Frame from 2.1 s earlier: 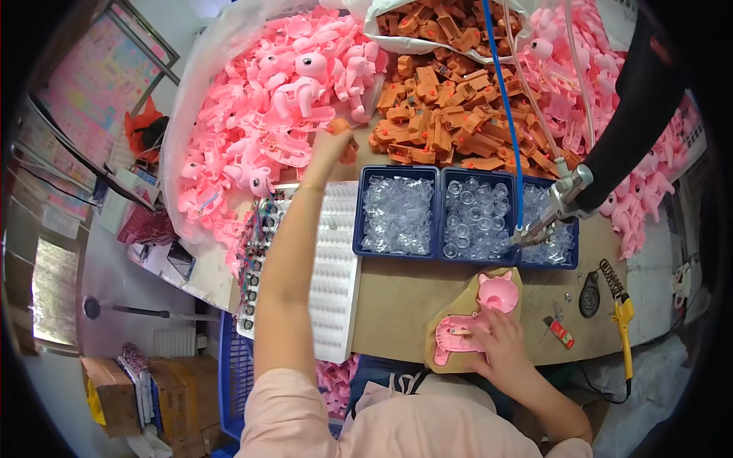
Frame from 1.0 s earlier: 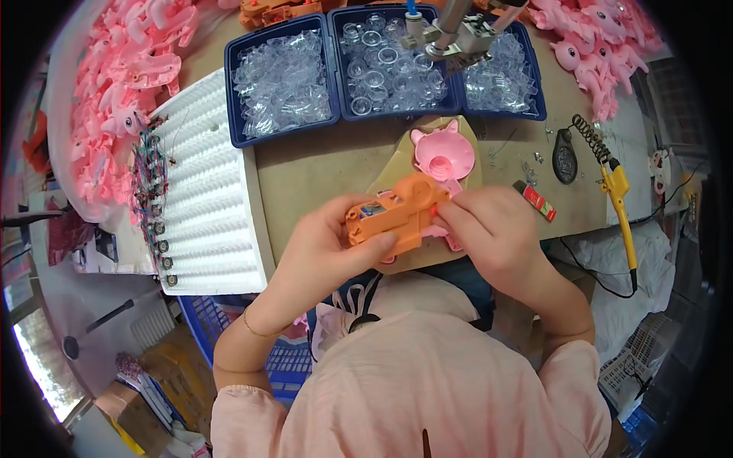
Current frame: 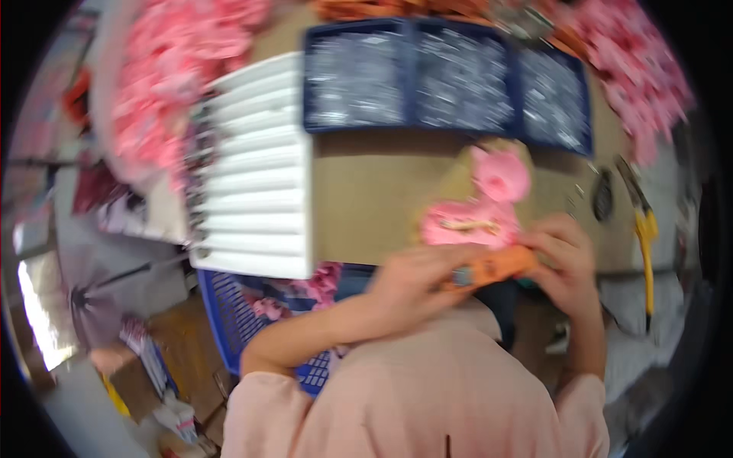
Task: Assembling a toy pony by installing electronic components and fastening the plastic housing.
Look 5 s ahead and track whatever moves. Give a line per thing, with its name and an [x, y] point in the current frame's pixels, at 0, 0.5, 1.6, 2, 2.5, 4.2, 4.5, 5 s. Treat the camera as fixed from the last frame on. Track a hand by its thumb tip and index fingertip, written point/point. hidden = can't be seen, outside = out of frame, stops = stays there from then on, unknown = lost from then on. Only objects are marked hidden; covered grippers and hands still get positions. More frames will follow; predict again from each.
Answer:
orange plastic gearbox: [489, 268] [494, 214] stops
wire harness with speaker and circuit board: hidden hidden [235, 210] [414, 234] [441, 258] [421, 231] [405, 264] [409, 230]
left hand: [463, 293]/[480, 250] [292, 151]/[293, 135] [208, 164]/[206, 156] [376, 214]/[378, 218] [427, 265]/[431, 243] [415, 253]/[411, 236] [393, 312]/[387, 301] [336, 213]/[337, 199]
right hand: [518, 276]/[521, 238] [561, 227]/[559, 200] [460, 295]/[448, 292] [488, 286]/[490, 269] [466, 259]/[469, 248] [441, 260]/[442, 242] [423, 258]/[418, 248] [560, 256]/[561, 244]

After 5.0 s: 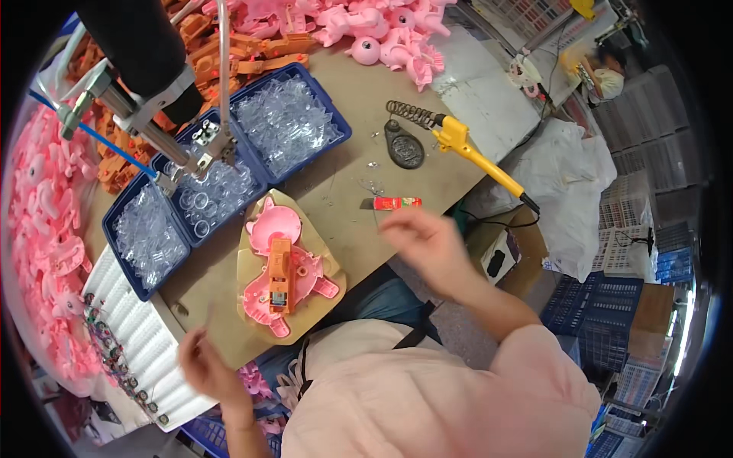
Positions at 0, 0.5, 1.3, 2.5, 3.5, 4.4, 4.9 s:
wire harness with speaker and circuit board: [238, 324] [235, 299] [251, 302] [247, 302] [247, 300] [241, 290] [242, 290]
yellow soldering iron: [456, 137] [474, 111] [446, 274] [398, 326] [398, 314] [371, 309] [377, 305]
left hand: [200, 341]/[193, 331] [273, 309]/[268, 301] [304, 309]/[301, 310] [299, 301]/[294, 309] [300, 301]/[294, 306] [291, 300]/[285, 302] [289, 302]/[284, 303]
right hand: [387, 237]/[381, 226] [483, 122]/[485, 96] [457, 312]/[480, 254] [429, 357]/[420, 333] [426, 348]/[426, 320] [408, 338]/[406, 305] [414, 339]/[409, 303]

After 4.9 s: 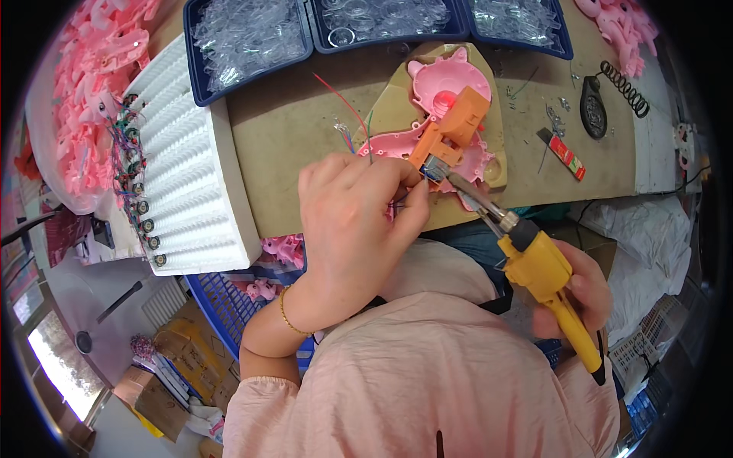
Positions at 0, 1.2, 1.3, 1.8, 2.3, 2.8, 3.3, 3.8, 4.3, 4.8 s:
orange plastic gearbox: [450, 136] [450, 136] [450, 136] [450, 136] [450, 136] [450, 136] [439, 153] [421, 134] stops
wire harness with speaker and circuit board: [352, 142] [344, 155] [346, 154] [347, 153] [346, 152] [373, 168] [350, 163] [335, 159] stops
yellow soldering iron: [536, 263] [544, 269] [542, 269] [533, 271] [530, 276] [596, 244] [619, 230] [590, 225] [555, 246] [552, 247]
left hand: [410, 189]/[405, 187] [419, 198]/[418, 186] [422, 197]/[418, 187] [419, 201]/[420, 189] [419, 202]/[417, 189] [382, 200]/[342, 130] [443, 124]/[435, 111] [430, 172]/[428, 164] [439, 183]/[432, 177] [437, 185]/[429, 181]
right hand: [522, 317]/[567, 283] [526, 320]/[577, 279] [523, 320]/[571, 281] [515, 320]/[557, 288] [508, 323]/[531, 275] [577, 304]/[613, 251] [607, 269]/[631, 238] [569, 290]/[610, 238] [533, 295]/[578, 257] [535, 300]/[562, 268]

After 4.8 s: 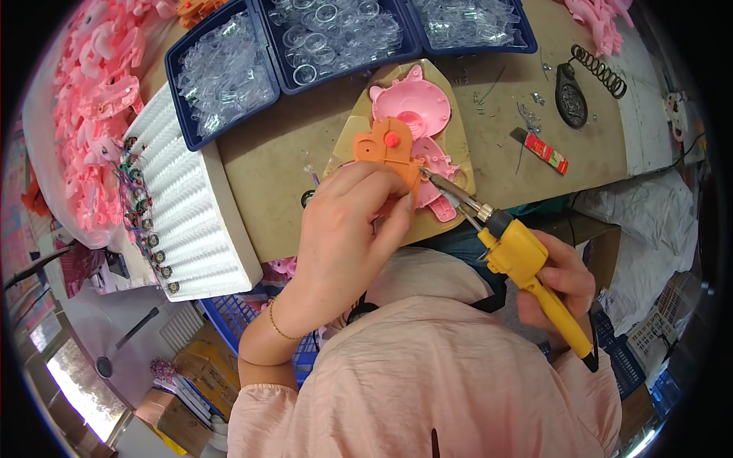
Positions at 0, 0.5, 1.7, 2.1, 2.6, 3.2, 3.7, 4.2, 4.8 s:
orange plastic gearbox: [389, 152] [394, 148] [389, 181] [423, 162] [458, 152] [458, 152] [458, 152] [415, 185] [407, 206]
wire harness with speaker and circuit board: [312, 190] [314, 186] [342, 202] [322, 130] [335, 161] [336, 165] [340, 165] [339, 168] [326, 140]
yellow soldering iron: [515, 252] [524, 255] [633, 125] stops
left hand: [405, 202]/[398, 200] [408, 198]/[400, 196] [339, 218]/[328, 205] [320, 165]/[328, 149] [351, 224]/[332, 200] [347, 200]/[339, 205] [351, 243]/[355, 206] [337, 219]/[338, 190] [308, 165]/[308, 155]
right hand: [514, 302]/[536, 270] [517, 300]/[555, 270] [391, 129]/[382, 116] [476, 165]/[485, 151] [374, 219]/[362, 205] [382, 198]/[373, 187] [379, 197]/[372, 191] [439, 156]/[437, 136] [365, 199]/[353, 164]

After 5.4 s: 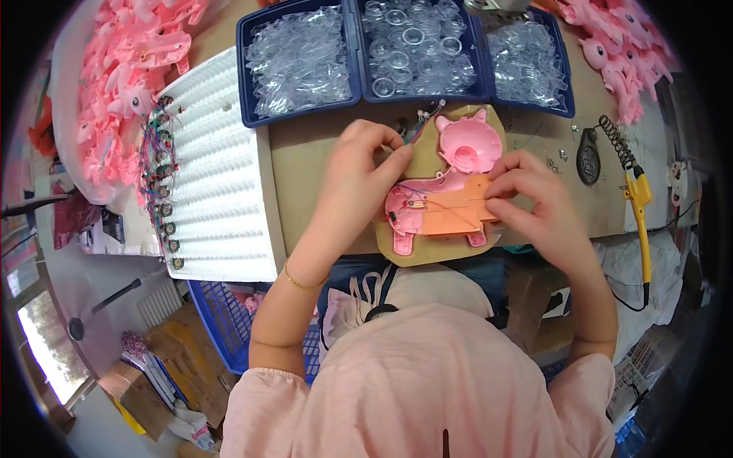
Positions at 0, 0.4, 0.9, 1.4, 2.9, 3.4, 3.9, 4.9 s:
orange plastic gearbox: [458, 207] [422, 262] [421, 261] [423, 263] [431, 253] [428, 254] [445, 218] [459, 202]
wire harness with speaker and circuit board: [412, 134] [415, 160] [410, 182] [445, 162] [441, 165] [425, 168] [413, 144] [401, 168]
left hand: [403, 150]/[391, 150] [419, 165]/[422, 164] [417, 156]/[421, 152] [448, 174]/[449, 156] [429, 179]/[423, 166] [433, 175]/[423, 167] [402, 162]/[399, 149] [439, 227]/[446, 194]
right hand: [496, 213]/[495, 198] [461, 271]/[456, 257] [462, 170]/[461, 164] [478, 173]/[472, 165] [450, 203]/[446, 190] [444, 273]/[456, 229] [475, 233]/[451, 189] [478, 225]/[480, 184]

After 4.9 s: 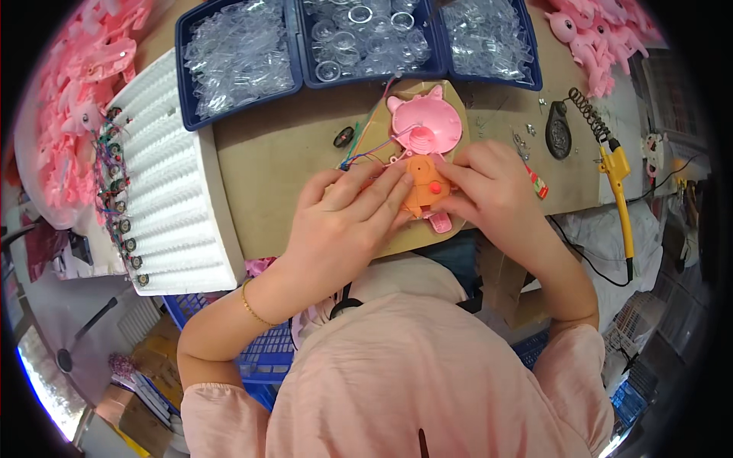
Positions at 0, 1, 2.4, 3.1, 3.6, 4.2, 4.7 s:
wire harness with speaker and circuit board: [353, 156] [396, 150] [414, 162] [395, 153] [409, 168] [411, 183] [425, 159]
left hand: [399, 215]/[404, 179] [389, 174]/[384, 165] [391, 185]/[391, 171] [388, 164]/[385, 157] [390, 193]/[390, 170] [394, 225]/[405, 202] [427, 203]/[433, 184]
right hand: [442, 209]/[440, 165] [396, 146]/[369, 126] [430, 143]/[421, 126] [423, 133]/[432, 129] [434, 236]/[426, 222] [459, 213]/[468, 198] [473, 207]/[474, 198]

